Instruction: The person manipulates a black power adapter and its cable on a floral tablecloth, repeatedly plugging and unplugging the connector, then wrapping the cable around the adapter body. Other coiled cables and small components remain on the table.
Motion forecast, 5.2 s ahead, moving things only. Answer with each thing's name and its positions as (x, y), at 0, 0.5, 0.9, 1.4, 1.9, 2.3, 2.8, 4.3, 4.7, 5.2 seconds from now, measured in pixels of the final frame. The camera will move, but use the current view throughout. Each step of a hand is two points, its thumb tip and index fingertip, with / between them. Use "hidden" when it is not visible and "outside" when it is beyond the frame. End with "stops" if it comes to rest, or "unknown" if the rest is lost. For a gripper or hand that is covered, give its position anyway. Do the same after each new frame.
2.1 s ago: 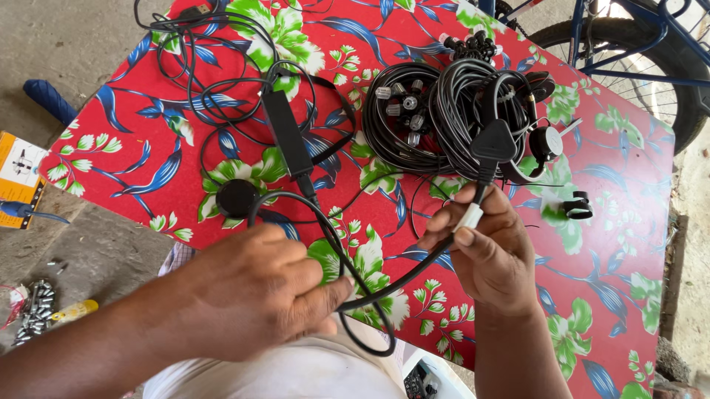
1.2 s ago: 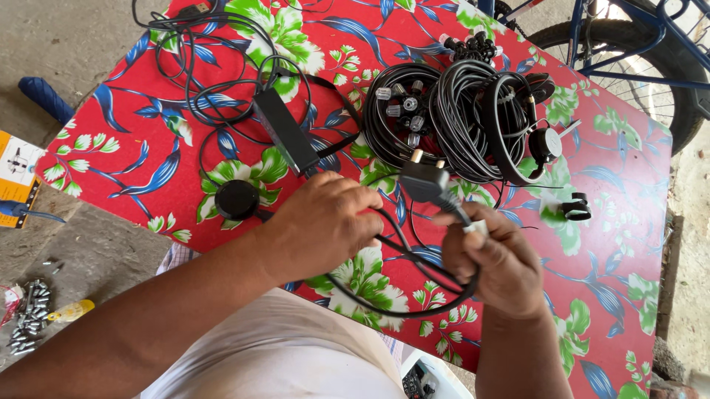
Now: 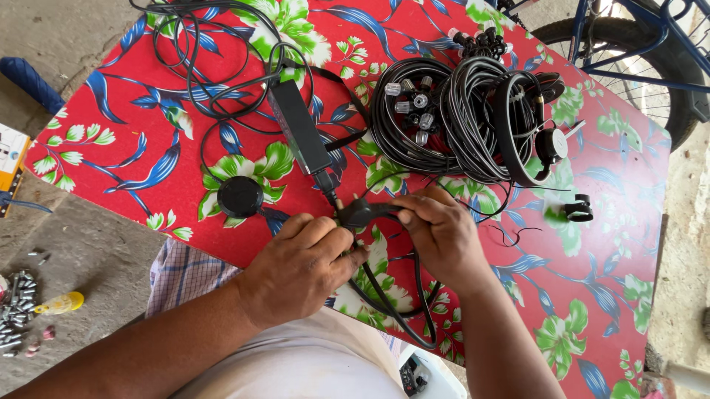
black power adapter with thick cord and plug: (366, 249) (363, 255) (364, 254) (361, 245) (364, 242) (363, 247) (373, 245) (373, 238) (389, 229) (393, 198)
left hand: (348, 269)/(360, 252) (352, 257)/(363, 217) (342, 232)/(371, 193) (333, 235)/(348, 213) (332, 218)/(346, 203) (335, 258)/(349, 204) (363, 258)/(359, 204) (351, 211)/(344, 198) (359, 193)/(353, 181) (348, 157)/(345, 139)
right hand: (403, 212)/(395, 201) (381, 223)/(363, 207) (383, 229)/(384, 203) (396, 225)/(399, 219) (395, 222)/(396, 213) (399, 222)/(394, 205) (420, 232)/(428, 209) (402, 306)/(405, 267) (511, 232)/(460, 201) (529, 326)/(417, 208)

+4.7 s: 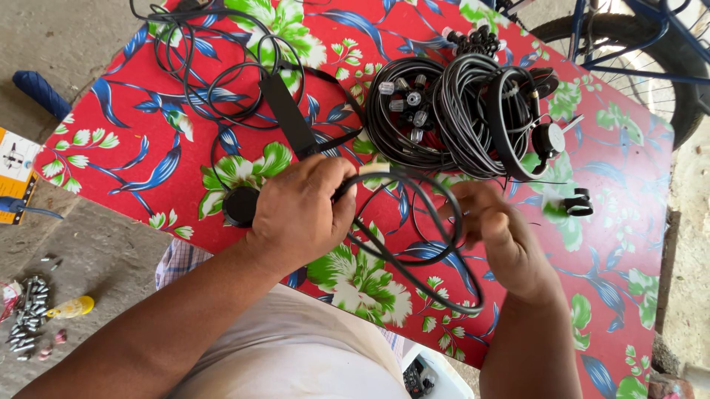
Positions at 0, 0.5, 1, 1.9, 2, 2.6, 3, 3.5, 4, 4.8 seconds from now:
black power adapter with thick cord and plug: (383, 222) (387, 192) (397, 187) (383, 186) (382, 187) (386, 192) (388, 202) (391, 206) (387, 206) (383, 211)
left hand: (353, 187)/(347, 176) (341, 153)/(338, 134) (348, 185)/(357, 154) (358, 135)/(358, 155) (358, 130)/(357, 154) (357, 142)/(366, 154) (373, 170)/(387, 142) (355, 174)/(386, 170) (338, 215)/(375, 174) (341, 226)/(363, 183)
right hand: (502, 222)/(455, 195) (516, 311)/(411, 201) (504, 209)/(459, 199) (453, 197)/(424, 214) (434, 210)/(409, 228) (455, 188)/(427, 199) (462, 185)/(444, 167) (459, 186)/(451, 167) (456, 189)/(447, 171) (415, 205)/(438, 169)

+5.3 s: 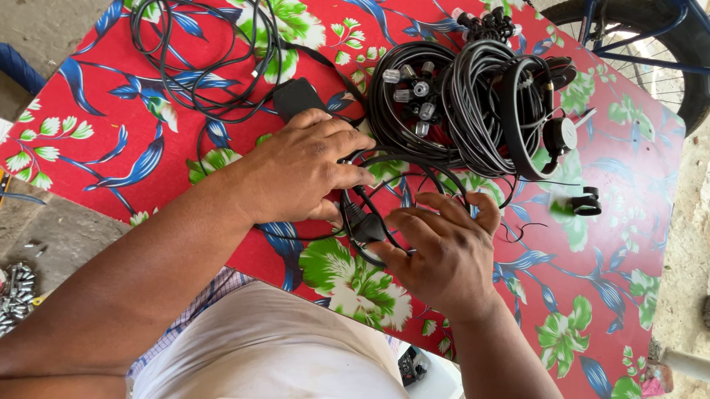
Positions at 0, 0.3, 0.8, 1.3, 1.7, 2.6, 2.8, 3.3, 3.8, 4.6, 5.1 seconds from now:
black power adapter with thick cord and plug: (377, 205) (375, 202) (376, 207) (378, 201) (370, 203) (362, 204) (364, 205) (354, 218) (322, 222) (328, 199) (317, 194)
left hand: (335, 225)/(364, 181) (344, 214)/(367, 188) (363, 188)/(369, 180) (343, 195)/(367, 181) (335, 192)/(363, 183) (336, 211)/(293, 207) (360, 220)/(318, 207) (342, 210)/(310, 201) (310, 186)/(302, 174) (300, 206)/(292, 180) (290, 187)/(303, 182)
right hand: (365, 245)/(394, 223) (381, 246)/(394, 228) (377, 249)/(385, 223) (379, 245)/(391, 222) (369, 259)/(368, 222) (366, 260)/(368, 233) (358, 271)/(361, 243) (344, 297)/(338, 274) (356, 284)/(397, 211) (370, 172)/(367, 147) (359, 167)/(365, 144)

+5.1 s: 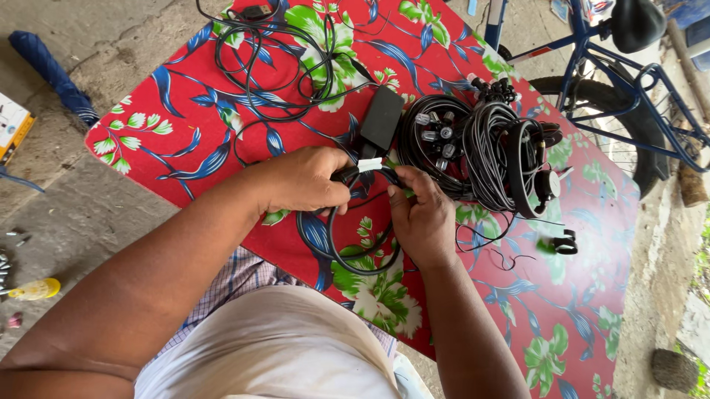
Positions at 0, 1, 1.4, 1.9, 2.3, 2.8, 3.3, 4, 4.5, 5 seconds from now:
black power adapter with thick cord and plug: (357, 205) (356, 210) (357, 206) (358, 206) (359, 204) (365, 199) (352, 191) (324, 195) (334, 199) (330, 202)
left hand: (342, 195)/(349, 193) (351, 203)/(342, 192) (335, 200)/(332, 180) (346, 196)/(356, 183) (333, 188)/(356, 157) (371, 213)/(359, 139) (341, 165)/(361, 137) (319, 162)/(346, 151) (324, 176)/(337, 149) (329, 179)/(337, 150)
right hand: (393, 187)/(400, 170) (391, 186)/(399, 168) (392, 184)/(402, 166) (393, 184)/(395, 168) (400, 180)/(404, 164) (406, 181)/(413, 166) (389, 194)/(413, 168) (350, 213)/(382, 164) (473, 207)/(477, 199) (519, 264)/(523, 261)

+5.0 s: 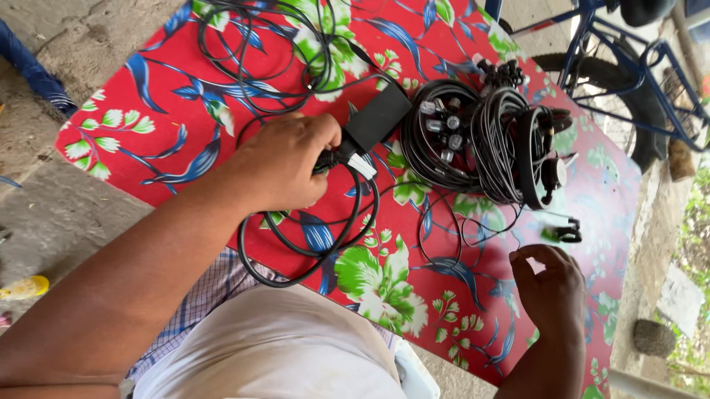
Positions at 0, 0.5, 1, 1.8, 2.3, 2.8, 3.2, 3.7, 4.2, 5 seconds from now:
thin black twist tie: (511, 250) (333, 194) (339, 174) (338, 169) (340, 166) stops
left hand: (321, 174)/(329, 143) (324, 180)/(332, 147) (315, 151)/(335, 152) (317, 158)/(335, 154) (316, 158)/(335, 154) (325, 161)/(334, 157) (329, 164)/(331, 162) (327, 168)/(331, 164) (324, 169)/(327, 164) (336, 154)/(332, 150)
right hand: (519, 257)/(522, 253) (336, 208)/(345, 209) (344, 185)/(352, 188) (338, 186)/(343, 190) (339, 186)/(345, 184) (335, 178)/(344, 183) (335, 183)/(345, 184) (340, 186)/(338, 185) (338, 184)/(342, 185) (358, 194)/(359, 188)

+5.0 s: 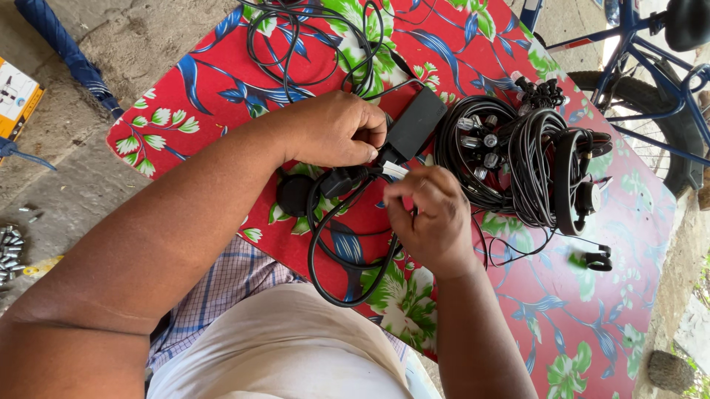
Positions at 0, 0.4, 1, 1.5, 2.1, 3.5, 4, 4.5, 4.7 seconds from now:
thin black twist tie: (375, 168) (375, 169) (372, 170) (388, 166) (391, 169) (394, 171) stops
left hand: (370, 159)/(366, 154) (366, 159)/(367, 155) (366, 158)/(366, 153) (383, 171)/(384, 162) (380, 174)/(388, 170) (383, 171)/(385, 167) (391, 171)/(387, 164) stops
right hand: (390, 201)/(393, 195) (357, 209)/(367, 194) (356, 201)/(362, 197) (390, 171)/(397, 170) (394, 173)/(401, 175) (399, 166)/(404, 162) (399, 173)/(404, 158) (403, 173)/(406, 169) (406, 175)/(407, 171)

